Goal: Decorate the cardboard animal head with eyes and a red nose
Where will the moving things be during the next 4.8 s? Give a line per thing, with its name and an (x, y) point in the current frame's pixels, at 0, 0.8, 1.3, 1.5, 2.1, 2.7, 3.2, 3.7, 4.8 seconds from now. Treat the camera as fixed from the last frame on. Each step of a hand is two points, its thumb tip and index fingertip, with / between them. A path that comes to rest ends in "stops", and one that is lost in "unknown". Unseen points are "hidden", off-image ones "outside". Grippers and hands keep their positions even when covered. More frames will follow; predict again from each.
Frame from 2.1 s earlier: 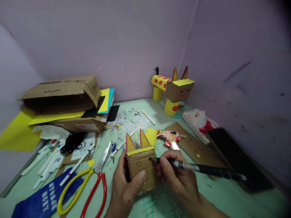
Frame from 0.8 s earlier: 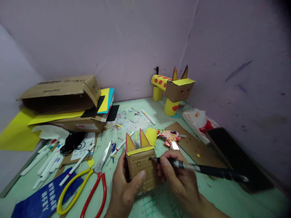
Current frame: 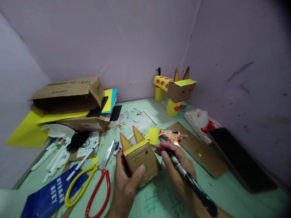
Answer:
black pen: (187, 177) (203, 166) (183, 167) (183, 167) (181, 169) (181, 166) stops
left hand: (143, 162)/(128, 146) (143, 167)/(132, 145) stops
right hand: (162, 151)/(158, 147) (161, 157)/(158, 158) (150, 159)/(148, 163) (150, 158)/(148, 162) (149, 160)/(147, 159) (148, 158)/(146, 161) (147, 158)/(145, 161) (148, 159)/(145, 163) (149, 159)/(146, 164)

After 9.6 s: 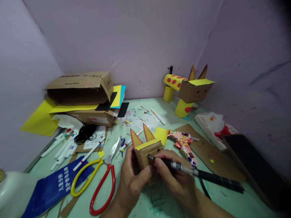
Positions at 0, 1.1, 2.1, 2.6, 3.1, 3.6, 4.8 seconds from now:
black pen: (195, 173) (198, 167) (197, 169) (196, 169) (196, 169) (220, 151) (199, 186)
left hand: (152, 165)/(142, 144) (153, 165)/(142, 144) (152, 165)/(143, 144) (153, 165)/(143, 144) (152, 165)/(142, 144) (148, 165)/(136, 142) (148, 164)/(137, 143)
right hand: (157, 160)/(155, 163) (159, 157)/(157, 163) (158, 158)/(156, 161) (158, 159)/(156, 163) (158, 158)/(156, 161) (187, 134)/(183, 136) (163, 181)/(162, 184)

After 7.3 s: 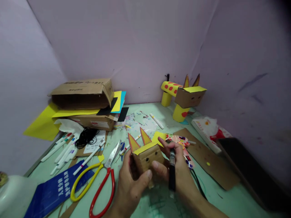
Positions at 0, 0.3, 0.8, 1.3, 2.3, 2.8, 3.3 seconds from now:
black pen: (172, 171) (166, 173) (210, 188) (193, 188) (169, 188) (171, 187) (197, 181)
left hand: (151, 168)/(138, 146) (153, 171)/(139, 149) (149, 168)/(137, 147) (146, 166)/(137, 146) (147, 168)/(139, 146) (147, 168)/(138, 147) (143, 166)/(134, 147)
right hand: (151, 163)/(167, 149) (147, 165)/(164, 150) (176, 177)/(178, 181) unknown

